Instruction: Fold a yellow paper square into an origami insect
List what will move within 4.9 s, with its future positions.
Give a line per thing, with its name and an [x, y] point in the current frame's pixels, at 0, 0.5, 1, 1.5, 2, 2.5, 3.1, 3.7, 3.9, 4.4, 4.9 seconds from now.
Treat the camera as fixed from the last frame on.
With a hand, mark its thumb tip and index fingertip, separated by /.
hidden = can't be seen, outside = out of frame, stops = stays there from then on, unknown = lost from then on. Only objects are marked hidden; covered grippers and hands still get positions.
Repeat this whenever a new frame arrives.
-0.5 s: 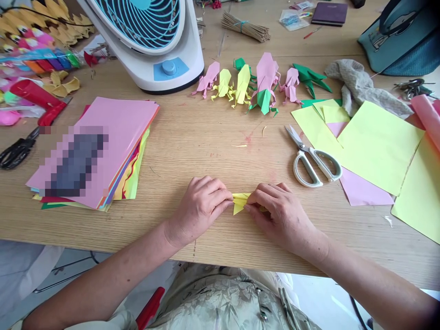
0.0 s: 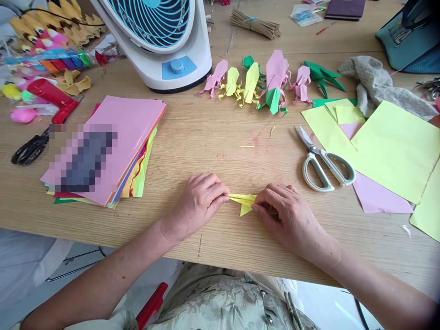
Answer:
yellow paper origami, partly folded: [247, 202] [248, 201] [248, 200] [248, 200] [249, 201] [249, 201] [248, 200] [250, 200] [252, 201] stops
left hand: [227, 196]/[225, 199] [230, 197]/[229, 201] [231, 196]/[228, 201] [229, 196]/[228, 201] [227, 196]/[227, 201] [226, 197]/[226, 201] [226, 196]/[226, 200] [246, 227]/[256, 211] [245, 227]/[254, 211] [245, 225]/[257, 209] [244, 224]/[257, 209]
right hand: [256, 204]/[259, 211] [256, 204]/[259, 211] [256, 204]/[260, 212] [257, 202]/[261, 207] [259, 201]/[261, 207] [259, 203]/[261, 208] [259, 202]/[260, 206] [260, 202]/[262, 207] [266, 203]/[263, 207] [271, 199]/[268, 204] [268, 201]/[264, 206]

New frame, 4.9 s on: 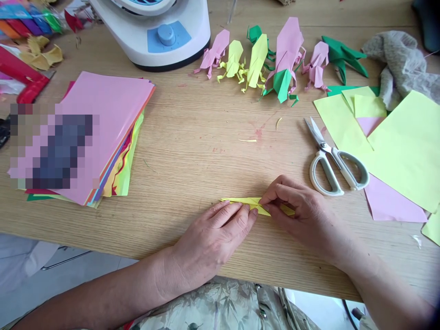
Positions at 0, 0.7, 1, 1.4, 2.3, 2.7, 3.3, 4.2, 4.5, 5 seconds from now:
left hand: [242, 231]/[256, 213] [239, 233]/[259, 214] [241, 231]/[262, 213] [243, 235]/[254, 217] [237, 239]/[245, 208] [237, 239]/[247, 209] [224, 231]/[238, 208] [221, 235]/[235, 210] [214, 234]/[231, 211] [217, 234]/[230, 209]
right hand: [269, 205]/[265, 211] [270, 204]/[268, 212] [271, 205]/[266, 211] [263, 206]/[264, 211] [264, 205]/[265, 212] [259, 209]/[258, 209] [264, 208]/[267, 216] stops

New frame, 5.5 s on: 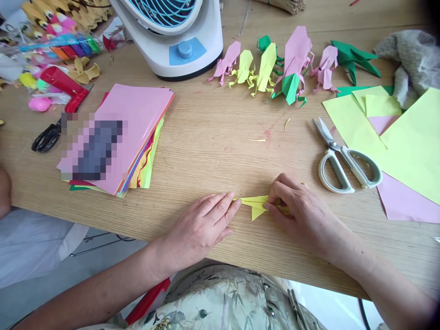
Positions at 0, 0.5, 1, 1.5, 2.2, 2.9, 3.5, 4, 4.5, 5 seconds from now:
yellow paper origami, partly folded: [258, 204] [259, 203] [258, 203] [263, 204] [263, 201] [277, 204] stops
left hand: [230, 228]/[241, 203] [232, 228]/[245, 204] [229, 227]/[236, 202] [250, 229]/[263, 209] [254, 234]/[263, 208] [256, 229]/[271, 208] [252, 234]/[270, 209] [251, 236]/[268, 209] [252, 233]/[270, 210] [251, 231]/[270, 211]
right hand: [272, 202]/[277, 210] [272, 203]/[276, 210] [272, 202]/[275, 209] [273, 202]/[276, 209] [277, 202]/[279, 211] [291, 238]/[276, 222] [273, 238]/[268, 210] [263, 236]/[265, 208] [264, 237]/[272, 206] [277, 239]/[283, 208]

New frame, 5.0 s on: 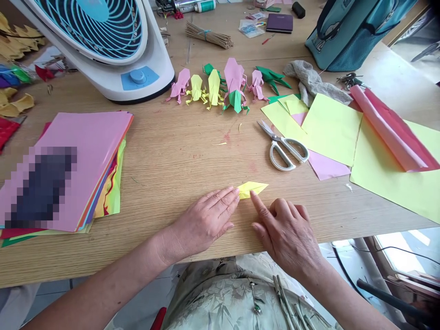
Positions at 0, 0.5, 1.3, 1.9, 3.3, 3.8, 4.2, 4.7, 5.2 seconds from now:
yellow paper origami, partly folded: [247, 190] [247, 190] [239, 168] [221, 166] [227, 175] [225, 179] [225, 181] stops
left hand: [232, 222]/[242, 199] [231, 221]/[243, 200] [234, 174]/[225, 144] [227, 167]/[226, 166] [231, 167]/[223, 171] [230, 163]/[216, 172] [227, 161]/[213, 170] [218, 152]/[205, 165] [224, 159]/[218, 167]
right hand: [254, 221]/[252, 194] [256, 221]/[255, 196] [243, 178]/[246, 175] [224, 162]/[229, 168] [220, 181]/[232, 188] [220, 187]/[235, 190] [221, 186]/[236, 191] [221, 189]/[236, 193] [221, 190]/[238, 192]

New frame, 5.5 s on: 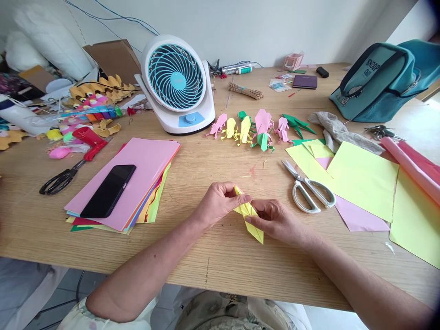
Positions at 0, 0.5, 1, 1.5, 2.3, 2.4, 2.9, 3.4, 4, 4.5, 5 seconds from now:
yellow paper origami, partly folded: [250, 214] [249, 215] [251, 202] [250, 200] [244, 198] [245, 199] [250, 197] [249, 197] [247, 197] [244, 196] [251, 193]
left hand: [257, 199]/[243, 204] [244, 180]/[245, 198] [257, 199]/[248, 202] [257, 199]/[246, 203] [252, 195]/[243, 198] [252, 196]/[243, 198] [258, 197]/[252, 198] [258, 198]/[251, 199] [256, 197]/[248, 199] [252, 194]/[243, 198] [256, 196]/[246, 202]
right hand: [245, 219]/[260, 225] [245, 221]/[260, 226] [247, 208]/[253, 215] [251, 201]/[255, 209] [249, 207]/[256, 216] [250, 207]/[256, 216] [243, 210]/[251, 214] [241, 211]/[251, 214] [240, 215]/[254, 219] [250, 207]/[254, 213] [255, 198]/[257, 203]

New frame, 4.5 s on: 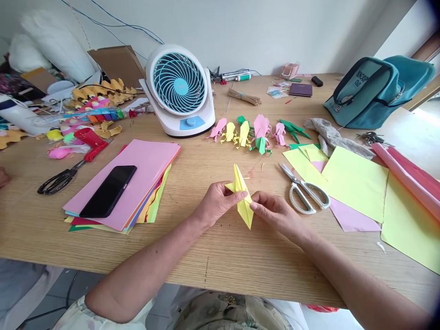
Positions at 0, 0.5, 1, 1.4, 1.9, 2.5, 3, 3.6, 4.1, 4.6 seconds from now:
yellow paper origami, partly folded: [243, 196] [250, 194] [249, 195] [248, 196] [249, 199] [251, 207] [252, 213] [254, 216] [247, 194] [245, 193]
left hand: [251, 194]/[242, 198] [254, 196]/[245, 202] [254, 198]/[242, 203] [254, 199]/[243, 203] [254, 203]/[240, 207] [252, 211]/[240, 215] [254, 218]/[243, 218] [257, 220]/[248, 220] [254, 198]/[242, 202] [254, 199]/[246, 199]
right hand: [249, 207]/[253, 213] [253, 198]/[255, 204] [251, 199]/[255, 203] [248, 203]/[255, 205] [252, 201]/[256, 204] [250, 209]/[257, 210] [257, 200]/[262, 207] [279, 176]/[277, 181] [248, 203]/[256, 211] [247, 206]/[256, 215]

